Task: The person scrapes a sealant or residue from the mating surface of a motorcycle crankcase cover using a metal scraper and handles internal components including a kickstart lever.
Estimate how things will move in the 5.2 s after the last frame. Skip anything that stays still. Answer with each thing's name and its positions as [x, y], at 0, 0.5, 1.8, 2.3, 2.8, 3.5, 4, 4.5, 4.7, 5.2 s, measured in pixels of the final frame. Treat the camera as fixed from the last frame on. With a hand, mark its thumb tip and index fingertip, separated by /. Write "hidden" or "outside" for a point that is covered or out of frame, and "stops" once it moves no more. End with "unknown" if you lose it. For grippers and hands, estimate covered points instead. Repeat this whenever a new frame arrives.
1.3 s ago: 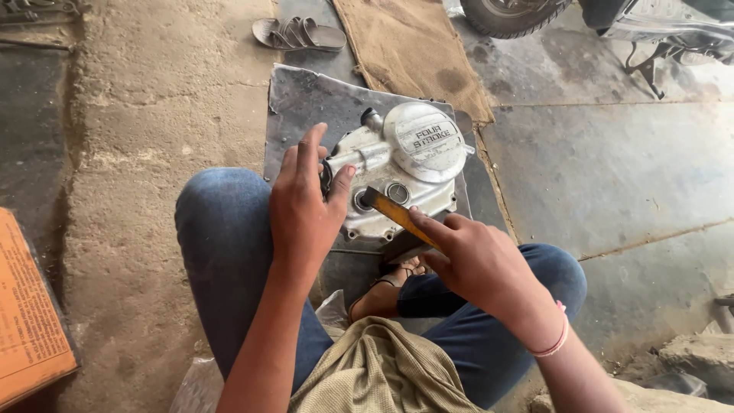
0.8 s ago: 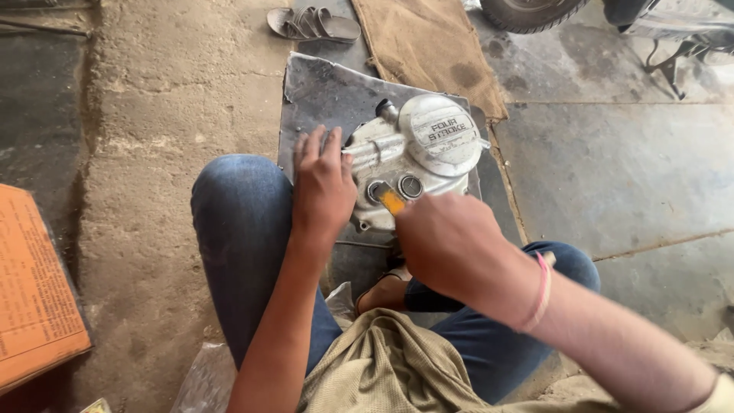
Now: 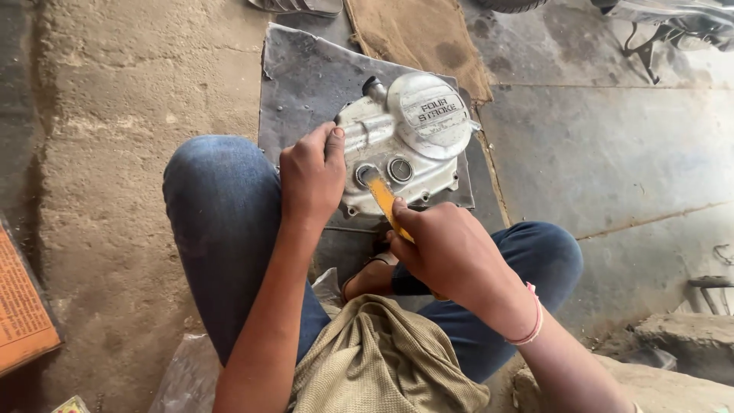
yellow flat metal scraper: [392, 211] [397, 214] [418, 193] [410, 159] [419, 200] [404, 210] [403, 212] [401, 208] stops
left hand: [337, 126]/[334, 121] [343, 137]/[330, 122] [352, 151]/[334, 123] [352, 148]/[335, 120] [349, 152]/[335, 120] [352, 153]/[335, 121] [350, 150]/[335, 122] [372, 170]/[333, 115] stops
right hand: [393, 237]/[392, 209] [397, 243]/[395, 205] [463, 203]/[424, 187] [442, 161]/[418, 137] [439, 220]/[422, 182] [423, 238]/[414, 201] [419, 249]/[410, 205] [411, 247]/[406, 203] [410, 244]/[406, 204] [404, 239]/[404, 205]

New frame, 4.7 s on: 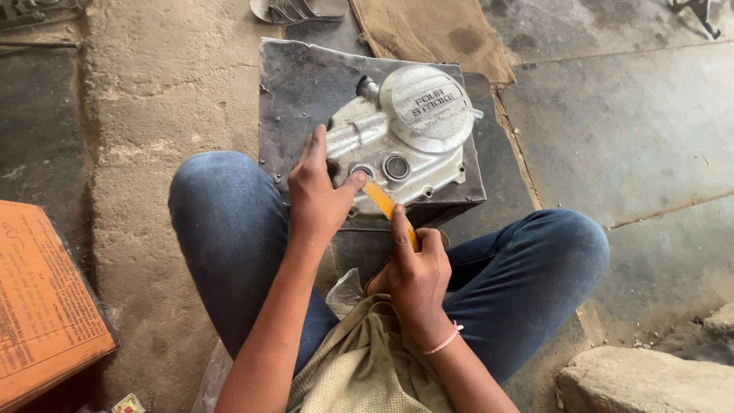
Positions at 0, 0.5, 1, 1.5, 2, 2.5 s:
yellow flat metal scraper: [395, 213] [389, 215] [348, 221] [384, 222] [393, 221] [393, 216]
left hand: [362, 174]/[319, 125] [360, 174]/[318, 127] [316, 196]/[268, 147] [351, 192]/[314, 142] [375, 190]/[326, 127] [384, 190]/[330, 124]
right hand: [407, 247]/[396, 207] [400, 243]/[393, 208] [358, 243]/[354, 213] [386, 232]/[386, 210] [393, 229]/[397, 208] [398, 233]/[397, 206]

